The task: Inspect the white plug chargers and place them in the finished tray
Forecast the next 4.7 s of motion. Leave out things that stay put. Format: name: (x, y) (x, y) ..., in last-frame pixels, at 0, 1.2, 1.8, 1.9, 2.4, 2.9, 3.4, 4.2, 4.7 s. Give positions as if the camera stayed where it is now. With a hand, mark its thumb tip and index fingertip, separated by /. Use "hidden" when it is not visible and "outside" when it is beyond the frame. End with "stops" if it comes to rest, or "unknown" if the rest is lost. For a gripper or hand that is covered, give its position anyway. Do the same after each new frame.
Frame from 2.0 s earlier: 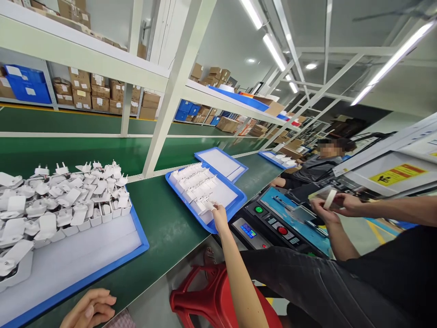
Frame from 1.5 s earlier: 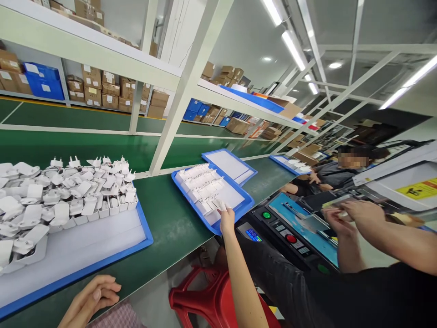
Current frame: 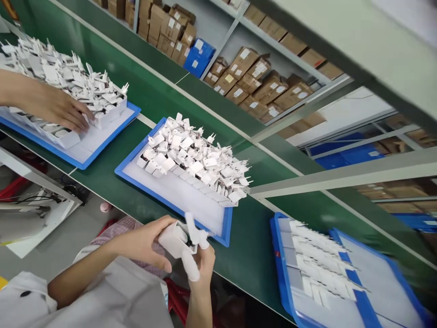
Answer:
white plug charger: (175, 240) (180, 271) (182, 270) (182, 272) (178, 260) (178, 245) (175, 256) (167, 226) (170, 227)
left hand: (176, 266)/(184, 224) (175, 263)/(190, 255) (173, 255)/(189, 252) (172, 256)/(187, 252) (170, 252)/(183, 245) (176, 252)/(180, 237) (176, 275)/(176, 243) (170, 226)/(171, 224) (170, 218)/(173, 221)
right hand: (180, 249)/(179, 231) (185, 271)/(194, 255) (182, 273)/(191, 254) (184, 275)/(194, 254) (181, 262)/(189, 246) (178, 257)/(193, 248) (184, 268)/(187, 259) (172, 235)/(171, 225) (177, 228)/(178, 224)

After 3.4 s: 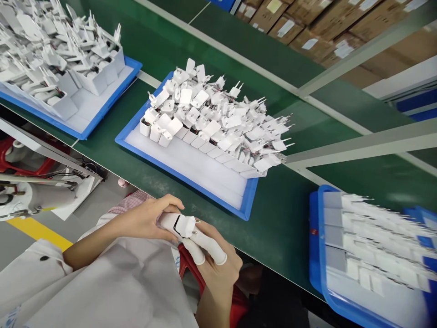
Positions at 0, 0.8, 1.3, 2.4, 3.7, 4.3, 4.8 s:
white plug charger: (178, 224) (169, 181) (172, 163) (177, 178) (275, 295) outside outside
left hand: (179, 242)/(181, 212) (174, 195)/(177, 194) (174, 187)/(179, 191) (172, 192)/(177, 192) (206, 290)/(234, 240) unknown
right hand: (188, 236)/(189, 228) (177, 205)/(175, 194) (183, 197)/(185, 194) (177, 205)/(176, 191) (218, 230)/(202, 216) outside/(427, 289) outside/(427, 295)

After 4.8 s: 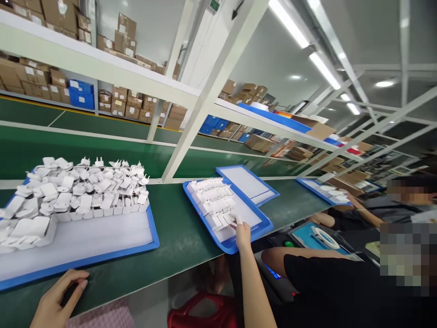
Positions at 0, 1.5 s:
white plug charger: (234, 219) (186, 237)
left hand: (87, 280)/(85, 276) outside/(80, 325)
right hand: (238, 211)/(235, 215) (66, 304)/(58, 299)

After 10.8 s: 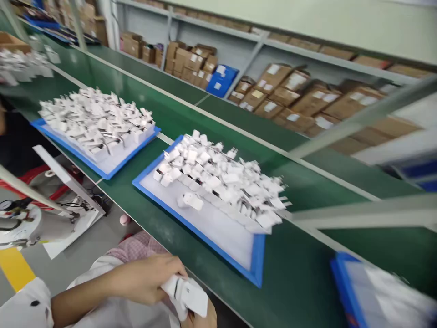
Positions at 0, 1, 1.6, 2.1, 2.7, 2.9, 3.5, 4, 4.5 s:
white plug charger: (184, 294) (168, 276) (171, 272) (179, 250) (179, 251) (181, 252) (181, 251) stops
left hand: (164, 295)/(184, 284) (168, 294)/(179, 275) (174, 288)/(171, 280) (178, 257)/(183, 253) (180, 254)/(184, 252) (180, 256)/(184, 253) (179, 241)/(188, 248) (181, 243)/(189, 247) (181, 241)/(191, 244)
right hand: (174, 286)/(178, 277) (173, 285)/(172, 299) (176, 286)/(181, 268) (184, 261)/(183, 249) (182, 257)/(180, 247) (183, 259)/(181, 246) (185, 265)/(182, 253) (191, 251)/(189, 249) (192, 251)/(194, 254)

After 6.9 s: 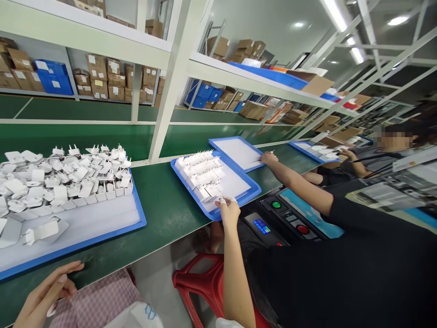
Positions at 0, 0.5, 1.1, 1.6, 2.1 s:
white plug charger: (221, 201) (216, 196) (215, 195) (159, 251) outside
left hand: (65, 268)/(76, 264) (59, 274)/(72, 268) (60, 276)/(74, 268) (122, 292)/(118, 252) unknown
right hand: (219, 194)/(220, 195) (212, 201)/(214, 193) (208, 200)/(210, 198) (172, 259)/(177, 240) (68, 325)/(70, 313)

